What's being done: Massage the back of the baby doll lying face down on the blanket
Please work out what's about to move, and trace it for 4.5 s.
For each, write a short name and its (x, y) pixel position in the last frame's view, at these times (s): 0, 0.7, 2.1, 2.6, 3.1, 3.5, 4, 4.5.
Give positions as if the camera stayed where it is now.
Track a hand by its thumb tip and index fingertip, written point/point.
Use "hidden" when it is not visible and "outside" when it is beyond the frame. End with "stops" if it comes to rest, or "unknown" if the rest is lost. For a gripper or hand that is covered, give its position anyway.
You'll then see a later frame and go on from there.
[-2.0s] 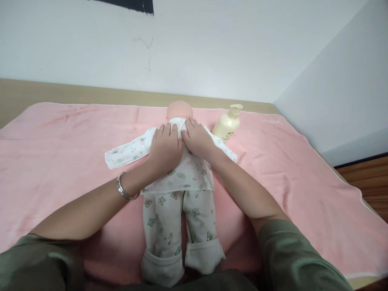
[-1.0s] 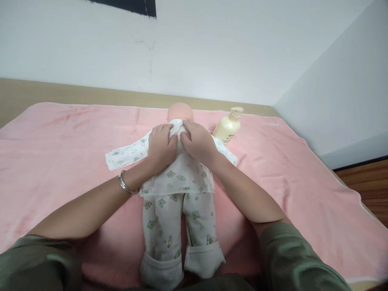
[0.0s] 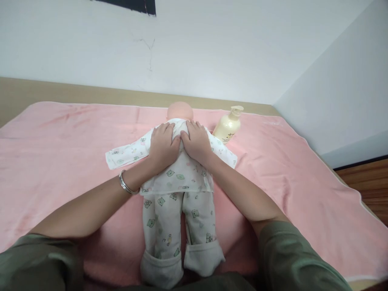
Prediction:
left hand: (177, 133)/(176, 125) (177, 134)/(176, 125) (178, 138)/(179, 135) (176, 134)/(176, 137) (172, 129)/(173, 135) (176, 136)/(177, 139) (174, 130)/(173, 132) (175, 130)/(174, 131)
right hand: (184, 130)/(184, 125) (184, 130)/(185, 123) (184, 128)/(186, 128) (183, 133)/(183, 130) (178, 141)/(180, 127) (184, 130)/(186, 128) (180, 134)/(184, 123) (181, 132)/(186, 121)

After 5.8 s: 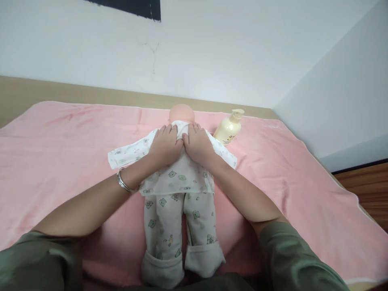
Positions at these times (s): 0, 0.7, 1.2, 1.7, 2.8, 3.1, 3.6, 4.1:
left hand: (179, 137)/(179, 135) (176, 134)/(177, 135) (179, 138)/(179, 133) (175, 132)/(176, 136) (176, 133)/(177, 136) (176, 133)/(177, 135) (175, 135)/(177, 138) (181, 147)/(184, 148)
right hand: (184, 133)/(188, 124) (181, 138)/(186, 126) (185, 128)/(190, 121) (180, 137)/(181, 126) (182, 134)/(187, 123) (182, 132)/(186, 123) (180, 140)/(182, 130) (186, 131)/(188, 128)

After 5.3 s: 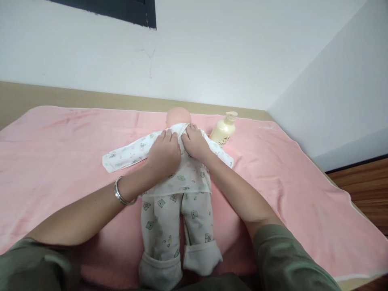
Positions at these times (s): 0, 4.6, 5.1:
left hand: (176, 143)/(176, 135) (170, 136)/(173, 129) (175, 134)/(178, 128)

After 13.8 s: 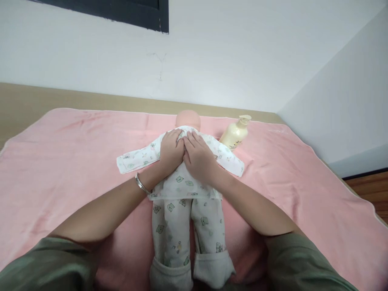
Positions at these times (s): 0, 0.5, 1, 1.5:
left hand: (180, 138)/(185, 133) (180, 138)/(185, 136) (180, 138)/(184, 134) (186, 144)/(187, 138)
right hand: (187, 148)/(183, 135) (186, 151)/(182, 137) (186, 152)/(186, 135) (191, 141)/(186, 130)

